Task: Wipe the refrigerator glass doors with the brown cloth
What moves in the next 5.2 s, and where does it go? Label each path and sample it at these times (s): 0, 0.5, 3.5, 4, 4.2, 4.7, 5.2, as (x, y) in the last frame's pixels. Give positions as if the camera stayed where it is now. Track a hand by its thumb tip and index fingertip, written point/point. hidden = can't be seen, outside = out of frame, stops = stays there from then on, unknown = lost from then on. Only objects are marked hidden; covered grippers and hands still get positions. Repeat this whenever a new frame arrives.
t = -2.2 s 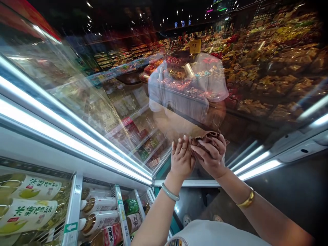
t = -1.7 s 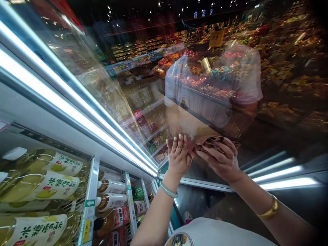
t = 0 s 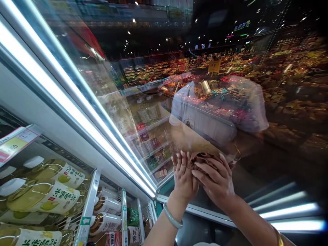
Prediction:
brown cloth: (208, 162) (235, 163) hidden hidden hidden (291, 189) (297, 190)
left hand: (192, 172)/(188, 157) (210, 173)/(208, 154) unknown
right hand: (199, 173)/(192, 172) (223, 175)/(217, 174) unknown

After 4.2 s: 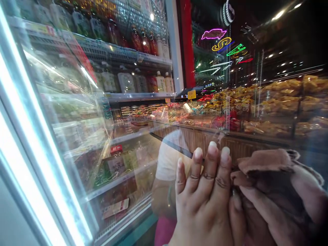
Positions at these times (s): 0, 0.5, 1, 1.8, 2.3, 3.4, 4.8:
brown cloth: hidden (263, 179) (264, 173) (276, 166) (252, 168) (206, 147) (148, 165)
left hand: (224, 189)/(225, 153) (227, 190)/(227, 154) (227, 189)/(221, 152) (281, 196)/(239, 139) (254, 212)/(218, 147) (169, 188)/(156, 145) (160, 183)/(158, 167)

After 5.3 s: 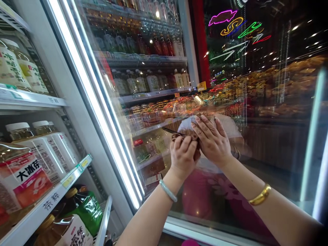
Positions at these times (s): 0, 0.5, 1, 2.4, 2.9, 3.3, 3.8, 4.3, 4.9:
brown cloth: (186, 140) (186, 146) (178, 147) (172, 155) (170, 156) (165, 155) (171, 159) (150, 159) (170, 166)
left hand: (196, 148)/(195, 140) (197, 152)/(195, 145) (185, 151)/(182, 138) (178, 157)/(175, 150) (178, 159)/(175, 153) (169, 155)/(165, 151) (178, 159)/(173, 154) (147, 155)/(144, 152) (174, 164)/(168, 161)
right hand: (199, 137)/(193, 124) (198, 140)/(192, 128) (194, 148)/(189, 138) (182, 152)/(174, 142) (182, 152)/(174, 142) (182, 152)/(174, 143) (180, 151)/(174, 141) (178, 155)/(169, 147) (177, 156)/(169, 147)

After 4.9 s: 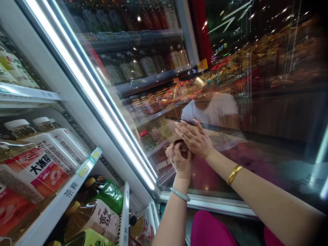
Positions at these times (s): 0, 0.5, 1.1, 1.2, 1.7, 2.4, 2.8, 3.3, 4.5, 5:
brown cloth: (178, 149) (185, 150) (207, 151) (199, 148) (218, 148) (255, 150) (285, 138) (305, 147) (257, 173) (245, 164)
left hand: (182, 147)/(176, 144) (190, 148)/(184, 146) (215, 150)/(210, 145) (209, 147)/(202, 143) (226, 147)/(217, 143) (256, 164)/(241, 146) (256, 163)/(234, 144) (258, 166)/(240, 146) (231, 170)/(227, 157) (230, 173)/(226, 158)
right hand: (184, 138)/(176, 130) (184, 139)/(176, 131) (234, 144)/(223, 135) (238, 145)/(225, 137) (255, 153)/(244, 142) (251, 156)/(248, 148) (274, 145)/(274, 135) (289, 151)/(299, 138) (255, 179)/(246, 175) (242, 172)/(235, 169)

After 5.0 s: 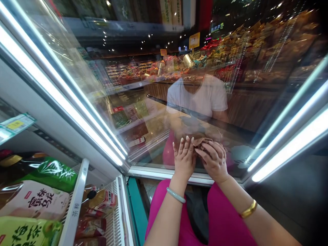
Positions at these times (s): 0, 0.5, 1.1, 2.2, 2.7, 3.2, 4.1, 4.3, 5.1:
brown cloth: (206, 146) (198, 137) (195, 150) (187, 151) (185, 154) (196, 161) (209, 161) (215, 163) (243, 151)
left hand: (193, 153)/(192, 140) (191, 155)/(191, 141) (180, 153)/(174, 139) (171, 160)/(165, 145) (168, 163)/(161, 148) (181, 171)/(177, 154) (198, 157)/(216, 159) (206, 154)/(216, 153) (212, 164)/(204, 146)
right hand: (202, 152)/(197, 150) (195, 144)/(192, 142) (195, 157)/(186, 155) (186, 157)/(179, 156) (183, 159)/(177, 160) (194, 166)/(187, 165) (213, 163)/(209, 160) (212, 170)/(213, 161) (234, 154)/(241, 146)

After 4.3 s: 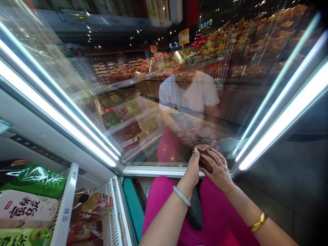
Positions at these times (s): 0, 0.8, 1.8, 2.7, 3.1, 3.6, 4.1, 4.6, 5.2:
brown cloth: (205, 157) (229, 144) (237, 144) (221, 144) (209, 134) (197, 132) (193, 129) (192, 124) (194, 129)
left hand: (196, 148)/(206, 147) (202, 158)/(194, 141) (200, 156)/(195, 141) (208, 148)/(201, 131) (202, 141)/(194, 124) (192, 138)/(183, 122) (188, 136)/(180, 120) (184, 135)/(176, 118) (184, 133)/(174, 115)
right hand: (203, 163)/(203, 155) (222, 146)/(227, 139) (230, 143)/(237, 140) (218, 144)/(218, 138) (208, 139)/(206, 133) (198, 137)/(194, 130) (194, 133)/(190, 126) (189, 131)/(185, 125) (197, 131)/(192, 125)

